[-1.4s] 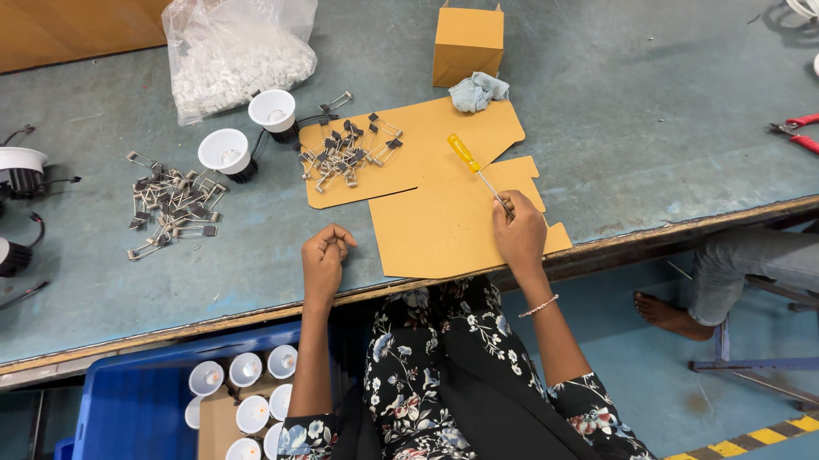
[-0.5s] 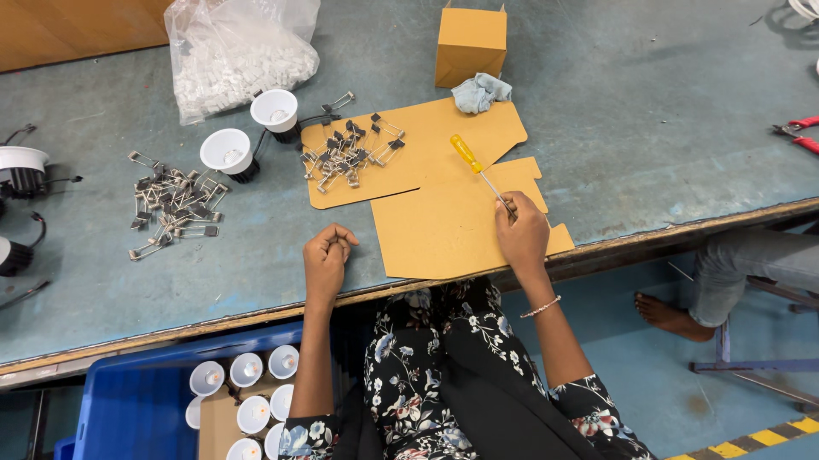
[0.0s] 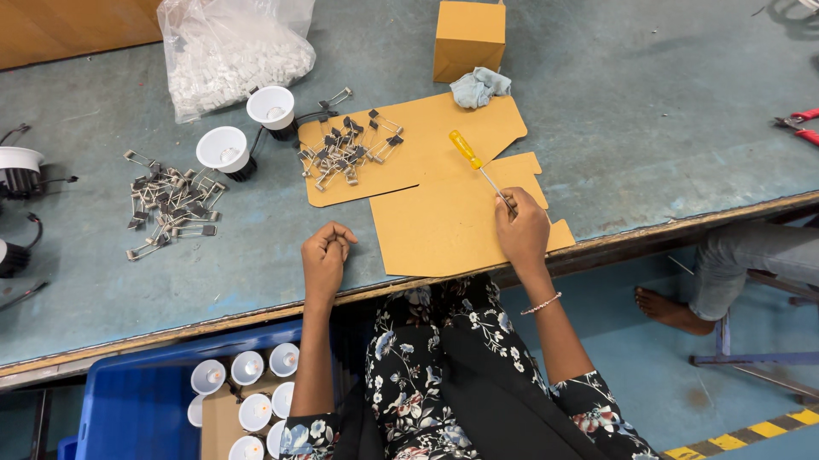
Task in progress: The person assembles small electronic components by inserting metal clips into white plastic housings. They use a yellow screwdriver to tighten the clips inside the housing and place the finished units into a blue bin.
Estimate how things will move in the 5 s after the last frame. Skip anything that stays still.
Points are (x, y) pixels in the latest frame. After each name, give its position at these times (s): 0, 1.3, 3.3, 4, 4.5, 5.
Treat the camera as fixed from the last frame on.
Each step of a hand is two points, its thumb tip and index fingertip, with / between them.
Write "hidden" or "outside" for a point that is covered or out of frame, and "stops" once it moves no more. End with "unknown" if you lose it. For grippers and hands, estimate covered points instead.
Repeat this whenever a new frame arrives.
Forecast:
yellow-handled screwdriver: (484, 174) (481, 166) (520, 169) (501, 173) stops
white light housing with black heat sink and cable: hidden hidden hidden (377, 208) (409, 220) (409, 220)
right hand: (498, 199)/(501, 196) (494, 200)/(493, 200) (514, 190)/(511, 194) (502, 198)/(505, 201) stops

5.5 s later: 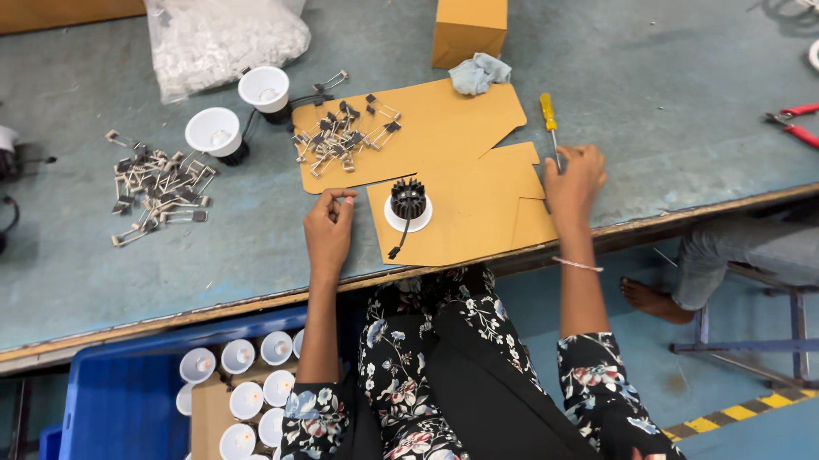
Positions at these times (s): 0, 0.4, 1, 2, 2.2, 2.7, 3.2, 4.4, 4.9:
metal spring clip with black tip: hidden (380, 142) (462, 172) (428, 313) (428, 314) (429, 307) stops
left hand: (350, 200)/(352, 196) (346, 202)/(349, 198) (344, 202)/(347, 197) (423, 306)/(428, 317) (422, 308)/(427, 316) (420, 298)/(424, 320) (423, 298)/(430, 314) stops
right hand: (545, 164)/(551, 153) (390, 149)/(381, 138) (463, 167)/(465, 168) (435, 311)/(431, 309) (432, 307)/(428, 307) (433, 310)/(430, 307) (435, 310)/(430, 301) (429, 310)/(429, 313) (429, 309)/(427, 315)

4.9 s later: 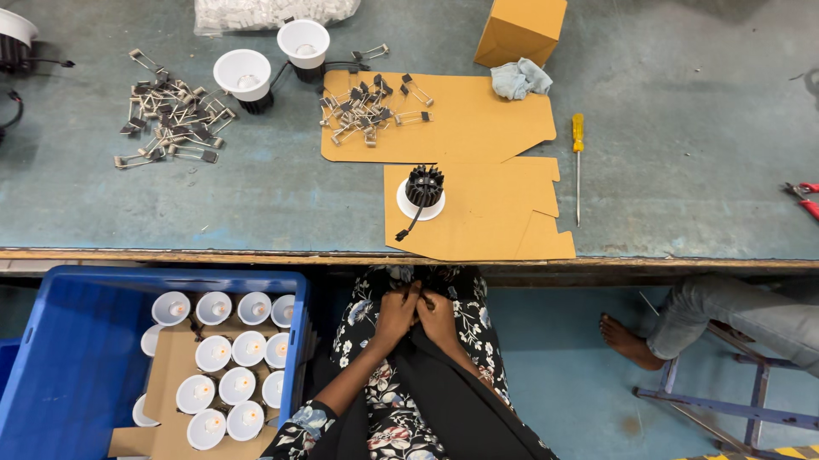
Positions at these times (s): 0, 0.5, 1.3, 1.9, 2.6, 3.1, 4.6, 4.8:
white light housing with black heat sink and cable: (422, 192) (422, 192) (422, 192) (422, 192) (422, 192) (422, 192) (433, 217) (436, 234)
metal spring clip with black tip: (422, 298) (421, 298) (421, 298) (420, 304) (411, 305) (413, 301) (499, 290) (489, 291)
left hand: (418, 284)/(418, 300) (416, 285)/(414, 310) (413, 284)/(413, 308) (408, 288)/(411, 307) (405, 290)/(412, 299) (289, 428)/(334, 363) (442, 237)/(437, 203) (441, 253)/(442, 220)
right hand: (417, 297)/(413, 302) (418, 297)/(417, 303) (418, 298)/(414, 304) (415, 303)/(412, 308) (416, 309)/(410, 307) (420, 300)/(413, 296) (506, 298)/(486, 285) (497, 298)/(478, 286)

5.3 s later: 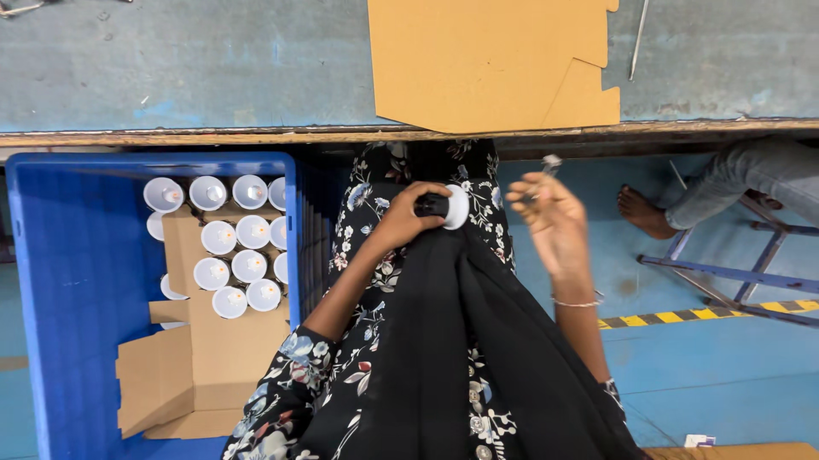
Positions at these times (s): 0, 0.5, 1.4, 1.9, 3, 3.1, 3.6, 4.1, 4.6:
metal spring clip with black tip: (541, 179) (441, 218) (436, 224) (434, 220) (441, 205) (440, 205) stops
left hand: (442, 222)/(449, 194) (424, 215)/(439, 183) (422, 204)/(437, 187) (431, 196)/(439, 194) (433, 205)/(434, 197) (432, 205)/(428, 192) (428, 205)/(429, 196) (430, 211)/(427, 199) (429, 212)/(428, 202)
right hand: (542, 189)/(525, 179) (445, 218)/(432, 219) (441, 220)/(428, 224) (437, 220)/(425, 226) (440, 212)/(434, 193) (441, 211)/(434, 194) (443, 209)/(436, 195) stops

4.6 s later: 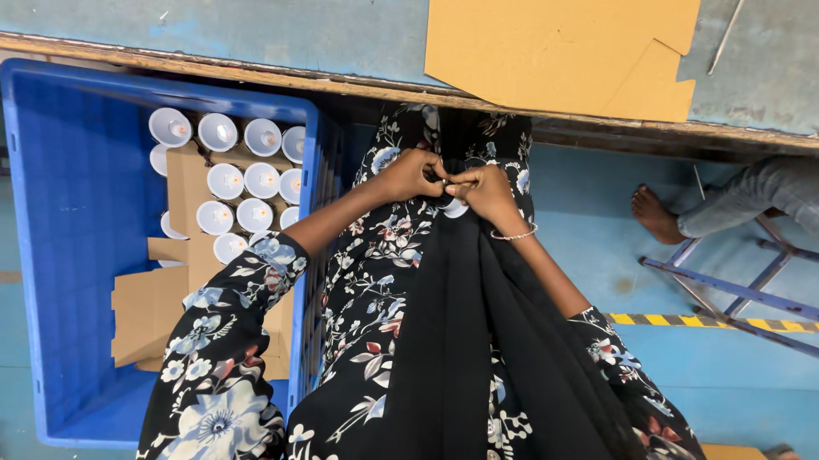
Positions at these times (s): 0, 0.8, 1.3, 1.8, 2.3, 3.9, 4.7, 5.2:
yellow-handled screwdriver: (738, 6) (738, 6) (738, 6) (738, 6) (738, 6) outside outside outside
white light housing with black heat sink and cable: (450, 197) (450, 197) (450, 195) (454, 195) (452, 197) (544, 36) stops
metal spring clip with black tip: (447, 183) (446, 182) (444, 181) (450, 184) (457, 189) (544, 56) (547, 65) (548, 58)
left hand: (441, 190)/(441, 180) (443, 188)/(442, 181) (441, 187)/(440, 181) (443, 182)/(445, 182) (444, 189)/(448, 175) outside unknown
right hand: (449, 189)/(451, 180) (449, 187)/(451, 175) (449, 187)/(449, 174) (455, 193)/(456, 180) (454, 203)/(457, 188) (551, 96)/(569, 83) (540, 75)/(545, 82) (538, 69)/(545, 74)

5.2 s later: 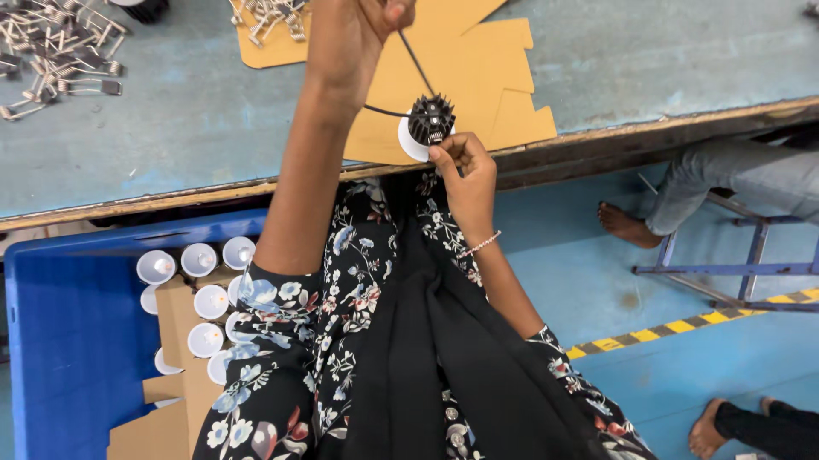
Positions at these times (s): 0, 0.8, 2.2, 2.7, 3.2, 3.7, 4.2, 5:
yellow-handled screwdriver: (402, 36) (404, 35) (418, 37) (418, 36) (387, 38) (398, 42) (401, 43) (383, 66)
white light housing with black heat sink and cable: (429, 128) (425, 129) (426, 131) (423, 135) (421, 134) (416, 134) (414, 130) (411, 136)
left hand: outside outside outside outside outside outside outside/(374, 13) outside/(371, 26)

